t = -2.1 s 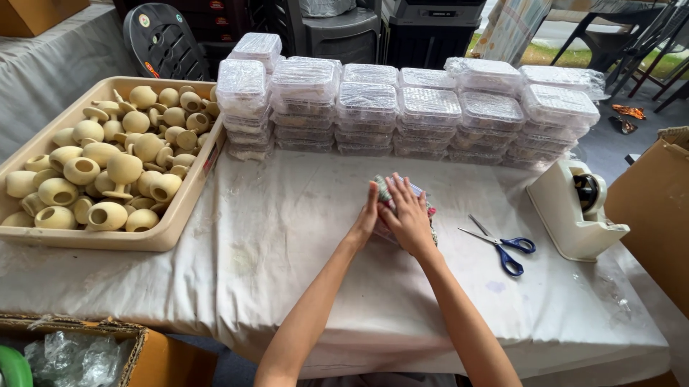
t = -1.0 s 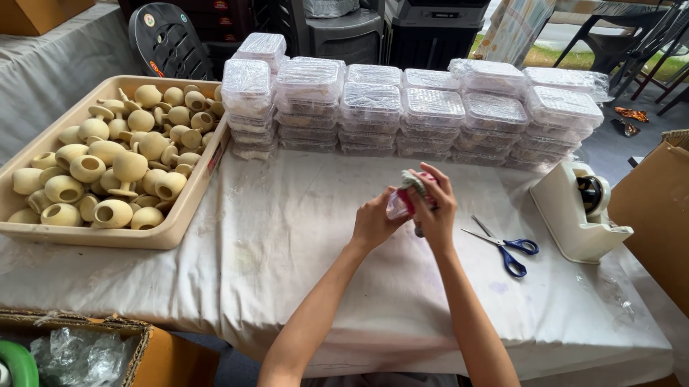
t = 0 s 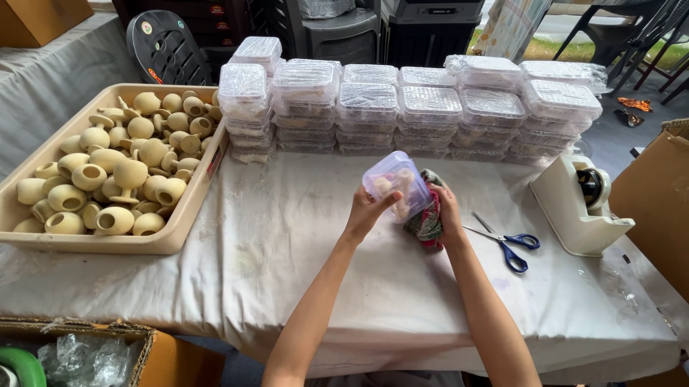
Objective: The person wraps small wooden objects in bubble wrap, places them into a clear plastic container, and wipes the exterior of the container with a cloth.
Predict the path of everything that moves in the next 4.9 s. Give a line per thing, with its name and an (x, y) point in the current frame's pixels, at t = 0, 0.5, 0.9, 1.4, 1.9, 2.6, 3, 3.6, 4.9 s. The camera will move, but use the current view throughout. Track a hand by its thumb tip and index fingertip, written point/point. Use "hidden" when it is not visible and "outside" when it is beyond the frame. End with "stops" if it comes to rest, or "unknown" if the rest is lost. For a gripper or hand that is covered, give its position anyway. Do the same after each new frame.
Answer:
clear plastic container with lid: (396, 187) (410, 208) (417, 198) (406, 208) (415, 205) (415, 206) (387, 179) (398, 206) (407, 213)
red and green patterned cloth: (427, 214) (443, 200) (417, 205) (425, 196) (444, 206) (451, 200) (406, 224) (434, 210) (441, 206)
left hand: (396, 193)/(388, 176) (409, 230)/(397, 210) (403, 224)/(393, 212) (408, 226)/(396, 208) (408, 228)/(395, 203) (416, 220)/(400, 189) (378, 182)/(370, 184) (370, 182)/(402, 194) (393, 196)/(404, 194)
right hand: (431, 183)/(423, 181) (436, 183)/(441, 170) (387, 209)/(383, 188) (421, 189)/(434, 162) (447, 178)/(446, 174) (457, 176)/(454, 171) (411, 191)/(405, 187) (426, 185)/(421, 194) (444, 175)/(433, 177)

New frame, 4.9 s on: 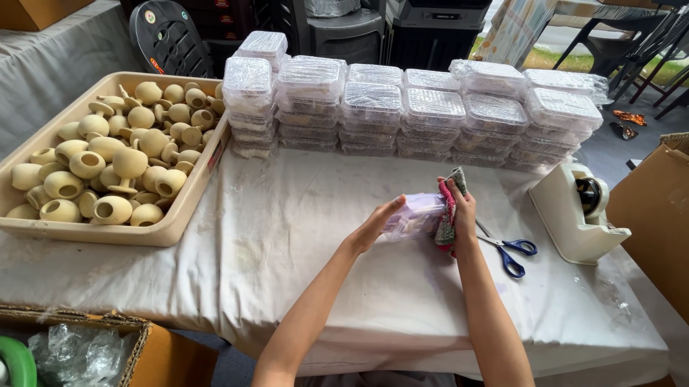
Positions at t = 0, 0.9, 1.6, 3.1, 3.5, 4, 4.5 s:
red and green patterned cloth: (448, 211) (429, 205) (426, 208) (492, 201) stops
left hand: (401, 199)/(410, 197) (416, 244)/(388, 181) (415, 244)/(389, 185) (410, 219)/(408, 197) (402, 201)/(401, 196) (395, 209)/(384, 186) (387, 200)/(383, 183)
right hand: (453, 179)/(440, 181) (416, 203)/(431, 192) (416, 210)/(414, 195) (431, 198)/(441, 183) (447, 192)/(438, 193) (414, 210)/(419, 192) (428, 195)/(439, 182)

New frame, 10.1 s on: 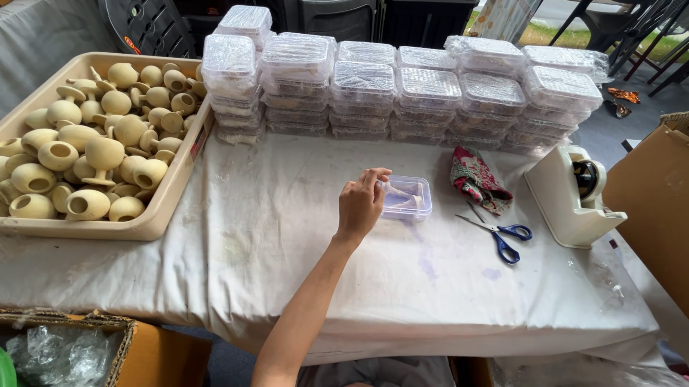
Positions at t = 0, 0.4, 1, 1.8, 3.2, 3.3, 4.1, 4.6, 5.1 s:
sheet of bubble wrap: hidden (620, 330) (413, 195) (417, 187) (430, 186) (418, 189) (398, 203) (402, 200) (394, 205)
left hand: (378, 183)/(385, 171) (414, 201)/(413, 195) (392, 178)/(399, 178) (375, 170)/(369, 155) (418, 208)/(408, 193) (411, 196)/(396, 180) (376, 170)/(357, 164) (391, 184)/(376, 176) (364, 168)/(358, 170)
right hand: (635, 345)/(649, 339) (577, 307)/(591, 300) (444, 165)/(450, 156) (473, 161)/(469, 163) (443, 178)/(450, 164) (436, 181)/(443, 162) (435, 180)/(430, 173) (415, 182)/(423, 176) (401, 195)/(410, 176)

